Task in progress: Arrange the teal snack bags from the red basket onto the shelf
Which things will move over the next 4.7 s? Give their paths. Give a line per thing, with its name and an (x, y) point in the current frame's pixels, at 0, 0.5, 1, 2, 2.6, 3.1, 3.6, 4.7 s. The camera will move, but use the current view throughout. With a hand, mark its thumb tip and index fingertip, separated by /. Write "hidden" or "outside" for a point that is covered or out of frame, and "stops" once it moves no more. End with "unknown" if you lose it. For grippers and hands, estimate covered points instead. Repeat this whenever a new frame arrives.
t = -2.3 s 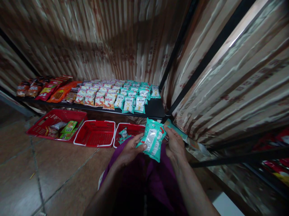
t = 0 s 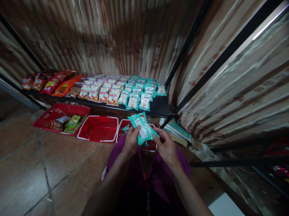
teal snack bag: (143, 128) (146, 127) (155, 126) (157, 118) (166, 92) (165, 90) stops
left hand: (141, 125)/(141, 125) (146, 127)/(144, 126) (147, 130)/(144, 126) (150, 124)/(148, 122) (162, 103)/(160, 99) (164, 97)/(161, 95) (163, 96)/(161, 95) (161, 98)/(160, 97)
right hand: (153, 134)/(153, 129) (147, 140)/(149, 128) (159, 135)/(161, 128) (160, 127)/(160, 124) (169, 100)/(171, 99) (168, 97)/(169, 96) (167, 97)/(168, 95) (166, 99)/(167, 94)

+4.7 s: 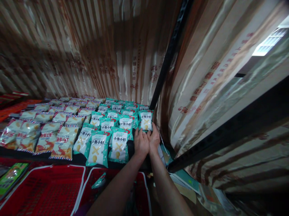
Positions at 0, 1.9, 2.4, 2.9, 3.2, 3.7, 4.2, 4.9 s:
right hand: (150, 132)/(151, 123) outside/(121, 215) unknown

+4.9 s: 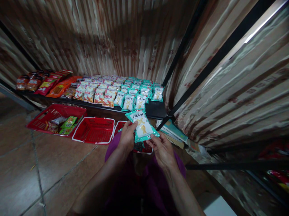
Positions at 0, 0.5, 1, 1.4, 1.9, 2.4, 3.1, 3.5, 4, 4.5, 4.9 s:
teal snack bag: (141, 125) (142, 126) (143, 125) (144, 126) (146, 126) (145, 128) (142, 127) (142, 129) (141, 131) (140, 132) (144, 135)
left hand: (138, 121)/(136, 120) (138, 121)/(136, 121) (137, 118)/(136, 120) (138, 117)/(136, 119) (137, 120)/(132, 117) (134, 114)/(133, 118) (131, 115)/(129, 118) (131, 115)/(130, 120) (133, 116)/(130, 118) (131, 116)/(130, 118) (136, 119)/(133, 120)
right hand: (151, 133)/(153, 132) (149, 134)/(153, 132) (149, 135)/(153, 131) (150, 137)/(154, 132) (155, 138)/(156, 130) (153, 144)/(144, 137) (148, 140)/(146, 140) (147, 140)/(147, 137) (148, 143)/(148, 141) (155, 140)/(155, 141) (158, 141)/(160, 143)

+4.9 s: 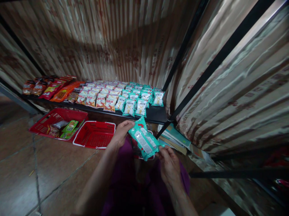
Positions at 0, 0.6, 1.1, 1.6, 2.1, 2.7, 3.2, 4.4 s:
teal snack bag: (144, 139) (143, 142) (146, 136) (149, 130) (149, 130) (148, 134) (151, 136) (161, 100)
left hand: (136, 123)/(134, 124) (134, 123)/(134, 125) (129, 123)/(128, 121) (142, 131)/(141, 128) (143, 131)/(142, 128) (140, 132)/(139, 127) (146, 129)/(150, 126) (162, 105)/(161, 101)
right hand: (159, 146)/(161, 148) (157, 147)/(159, 152) (160, 143)/(162, 147) (159, 143)/(160, 146) (155, 147)/(156, 147) (158, 144)/(160, 146) (150, 142)/(149, 145) (164, 105)/(164, 105)

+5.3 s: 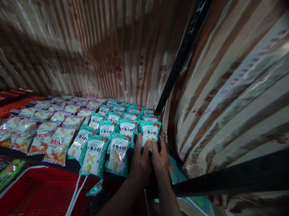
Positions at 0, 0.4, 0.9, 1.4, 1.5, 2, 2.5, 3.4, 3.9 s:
teal snack bag: (149, 135) (149, 135) (148, 135) (148, 135) (148, 135) (149, 135) (143, 133) (146, 137) (146, 137)
left hand: (148, 153)/(150, 141) (147, 151)/(146, 138) (146, 151)/(146, 137) (147, 151)/(147, 138) (148, 151)/(148, 138) (148, 152)/(148, 138) (149, 152)/(147, 137) (152, 157)/(154, 142) (150, 155)/(150, 138)
right hand: (154, 140)/(159, 135) (153, 140)/(156, 137) (152, 142)/(154, 136) (151, 141)/(154, 134) (151, 141)/(156, 134) (153, 140)/(162, 134) (142, 123)/(142, 118) (142, 111)/(140, 110) (143, 111)/(141, 109)

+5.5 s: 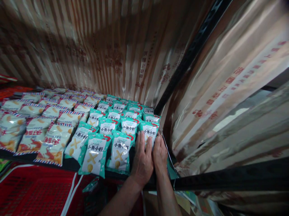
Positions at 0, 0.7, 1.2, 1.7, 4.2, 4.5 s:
teal snack bag: (149, 135) (149, 135) (148, 135) (148, 138) (145, 143) (145, 143)
teal snack bag: hidden hidden hidden hidden (114, 208) outside
left hand: (150, 150)/(152, 137) (149, 150)/(152, 138) (149, 150)/(151, 138) (151, 156)/(153, 142) (112, 207)/(111, 194) outside
right hand: (159, 137)/(156, 131) (160, 138)/(157, 132) (160, 139)/(157, 133) (158, 162)/(161, 149) (128, 213)/(125, 208) outside

